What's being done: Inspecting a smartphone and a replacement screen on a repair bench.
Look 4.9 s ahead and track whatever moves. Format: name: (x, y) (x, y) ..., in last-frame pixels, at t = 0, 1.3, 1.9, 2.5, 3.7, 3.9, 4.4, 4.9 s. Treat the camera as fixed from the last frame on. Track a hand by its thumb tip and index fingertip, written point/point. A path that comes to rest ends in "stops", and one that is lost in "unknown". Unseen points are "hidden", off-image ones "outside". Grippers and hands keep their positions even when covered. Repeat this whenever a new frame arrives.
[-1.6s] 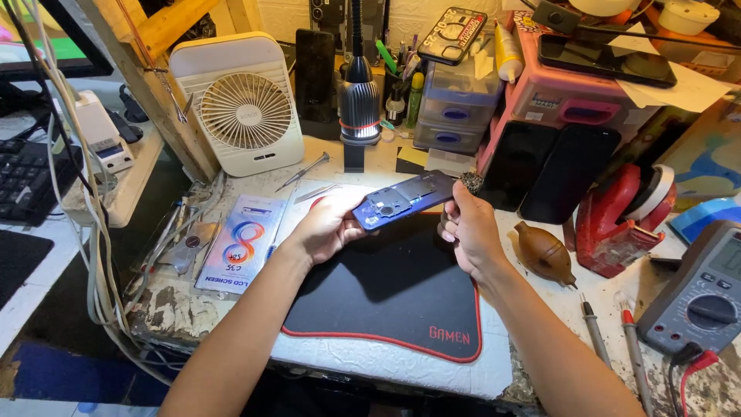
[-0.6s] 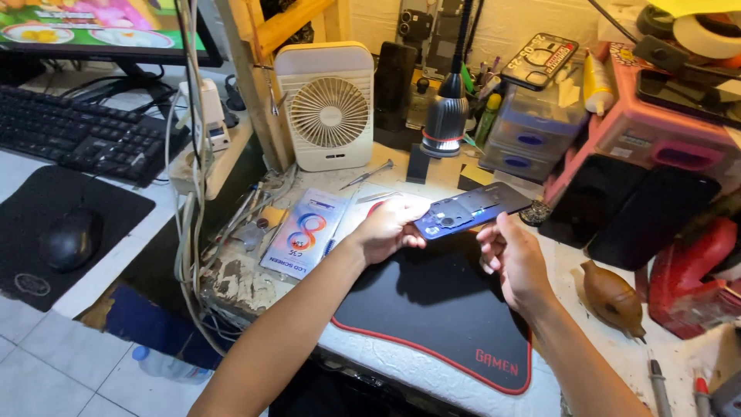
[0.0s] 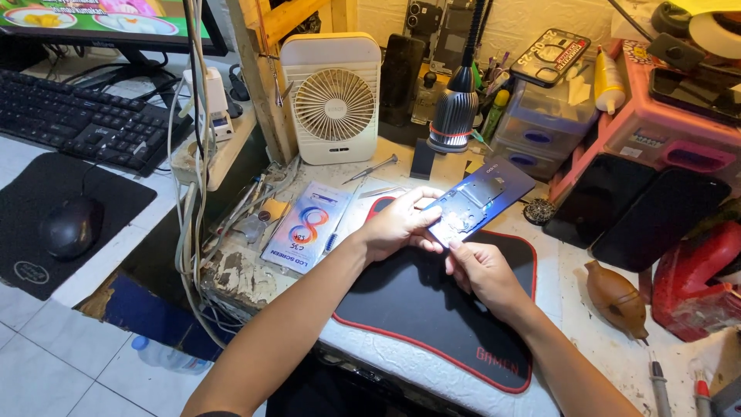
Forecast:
left hand: (442, 210)/(446, 198) (436, 209)/(446, 213) stops
right hand: (453, 239)/(449, 274) (497, 217)/(488, 255) (501, 217)/(494, 254) (496, 227)/(486, 253) (487, 233)/(480, 252) stops

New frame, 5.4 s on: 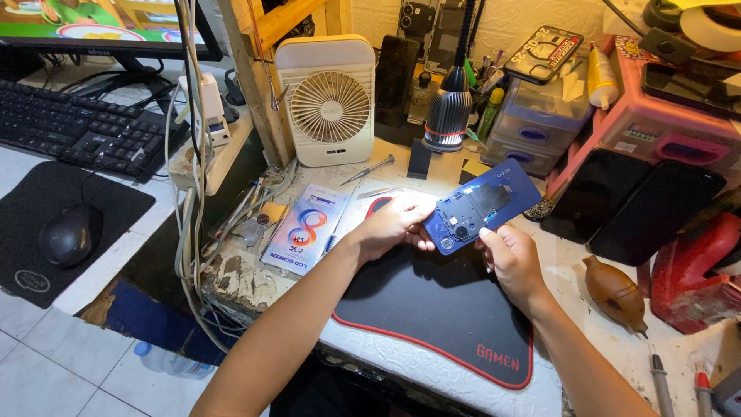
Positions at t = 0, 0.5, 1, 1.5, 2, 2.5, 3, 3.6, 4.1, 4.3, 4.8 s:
blue smartphone with exposed internals: (482, 205) (483, 206) (476, 199) (480, 211) (456, 202) (451, 200) (453, 202) (458, 221) stops
left hand: (433, 206)/(443, 218) (435, 204)/(444, 218) (425, 197)/(437, 190) (429, 194)/(441, 190) (413, 187)/(408, 148) (437, 212)/(439, 218) (434, 212)/(434, 219) (445, 221)/(434, 240) (446, 223)/(429, 250) (451, 233)/(443, 243) (449, 232)/(450, 235)
right hand: (483, 231)/(475, 252) (483, 231)/(476, 252) (495, 227)/(473, 227) (530, 209)/(488, 231) (473, 236)/(451, 247) (459, 242)/(442, 258) (446, 252)/(444, 276) (465, 229)/(465, 274) (468, 228)/(461, 266) (468, 228)/(459, 266) (463, 230)/(457, 274)

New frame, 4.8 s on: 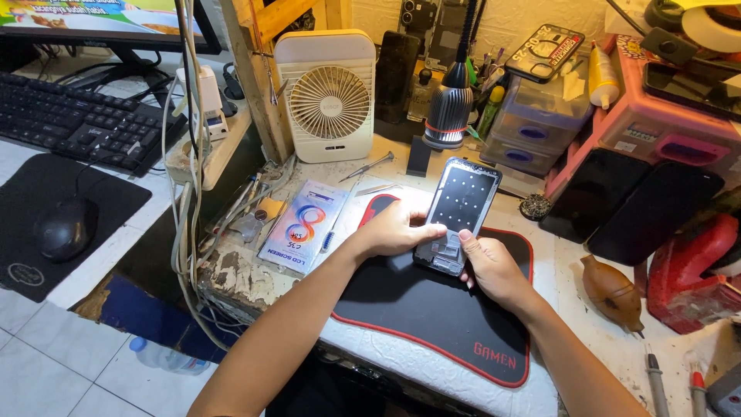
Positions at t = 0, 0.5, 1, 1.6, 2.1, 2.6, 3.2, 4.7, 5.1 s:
blue smartphone with exposed internals: (457, 215) (457, 216) (457, 216) (451, 208) (448, 204) (447, 202) (452, 198) (434, 195) (439, 198)
left hand: (447, 229)/(448, 232) (446, 230)/(450, 230) (446, 229)/(451, 229) (433, 219)/(439, 220) (441, 227)/(444, 217) (444, 228)/(448, 215) (447, 215)/(438, 190) (408, 179)/(434, 188) (418, 181)/(439, 193)
right hand: (461, 228)/(455, 271) (456, 229)/(456, 279) (454, 232)/(455, 282) (456, 232)/(454, 278) (454, 234)/(452, 270) (453, 230)/(449, 267) (459, 231)/(456, 264) (436, 253)/(435, 213) (450, 242)/(465, 194)

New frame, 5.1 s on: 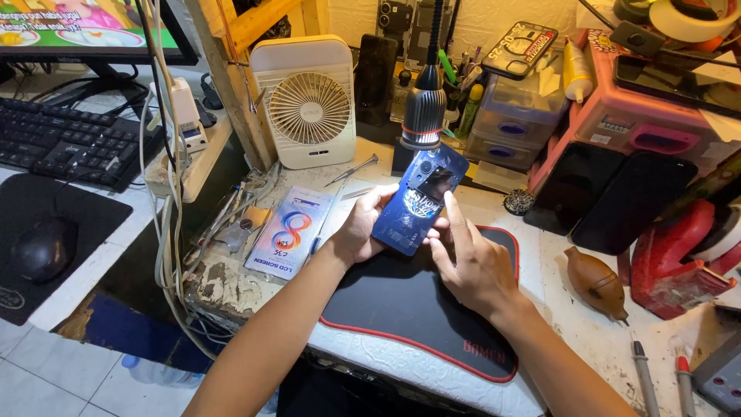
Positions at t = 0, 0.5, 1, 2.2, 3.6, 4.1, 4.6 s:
left hand: (398, 183)/(420, 193) (403, 184)/(425, 196) (402, 186)/(435, 203) (400, 179)/(438, 198) (405, 182)/(438, 201) (400, 179)/(439, 203) (397, 177)/(437, 193)
right hand: (433, 241)/(445, 193) (424, 254)/(421, 212) (419, 267)/(405, 228) (419, 266)/(405, 227) (420, 265)/(405, 227) (419, 266)/(406, 224) (419, 267)/(411, 222)

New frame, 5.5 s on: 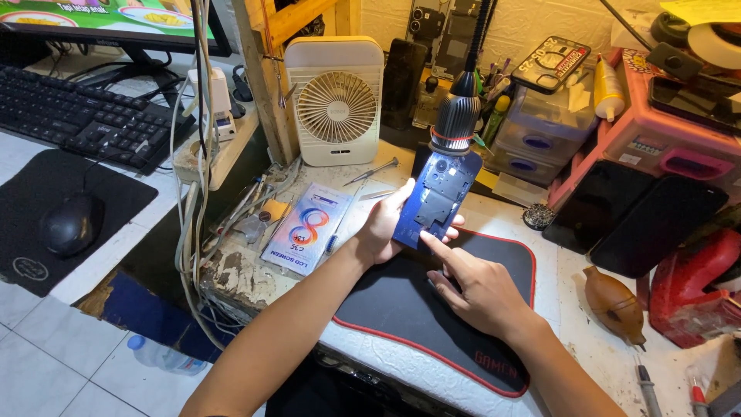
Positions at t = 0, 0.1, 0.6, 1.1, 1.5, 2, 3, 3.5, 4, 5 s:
left hand: (412, 176)/(456, 197) (413, 178)/(457, 199) (419, 181)/(462, 202) (421, 181)/(461, 204) (419, 180)/(462, 204) (411, 174)/(450, 189) (409, 176)/(451, 188) (421, 176)/(458, 192) (429, 185)/(450, 202) (452, 207)/(455, 206)
right hand: (434, 276)/(425, 232) (434, 277)/(425, 232) (434, 274)/(425, 231) (433, 274)/(425, 231) (434, 275)/(426, 232) (433, 272)/(425, 231) (436, 271)/(430, 228) (439, 267)/(443, 217) (458, 250)/(475, 200) (446, 265)/(434, 227)

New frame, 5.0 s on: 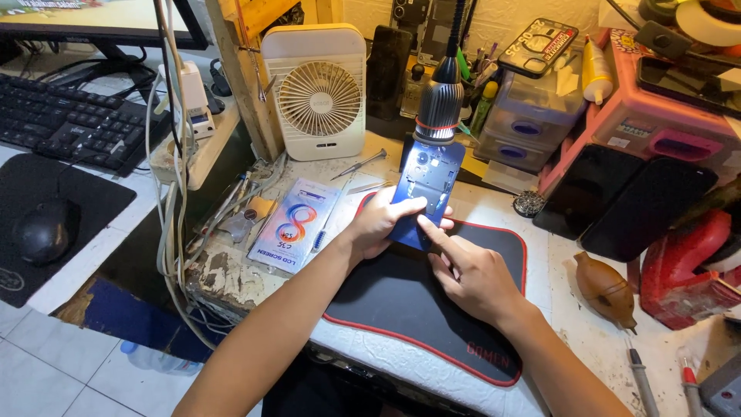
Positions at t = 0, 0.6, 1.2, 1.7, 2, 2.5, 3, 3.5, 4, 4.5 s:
blue smartphone with exposed internals: (425, 195) (429, 195) (436, 221) (433, 222) (432, 220) (433, 220) (430, 213) (433, 190) (431, 192) (431, 200)
left hand: (436, 199)/(440, 197) (439, 208)/(439, 203) (445, 211)/(453, 205) (435, 196)/(443, 205) (409, 184)/(428, 199) (409, 197)/(406, 196) (408, 180)/(411, 200) (406, 150)/(425, 184) (406, 153)/(427, 187) (426, 168)/(420, 200)
right hand: (434, 257)/(421, 220) (456, 237)/(469, 197) (457, 227)/(460, 216) (452, 231)/(453, 221) (453, 227)/(454, 215) (451, 225)/(450, 220) (449, 219)/(449, 205) (455, 195)/(462, 173) (456, 197)/(464, 175) (454, 207)/(461, 188)

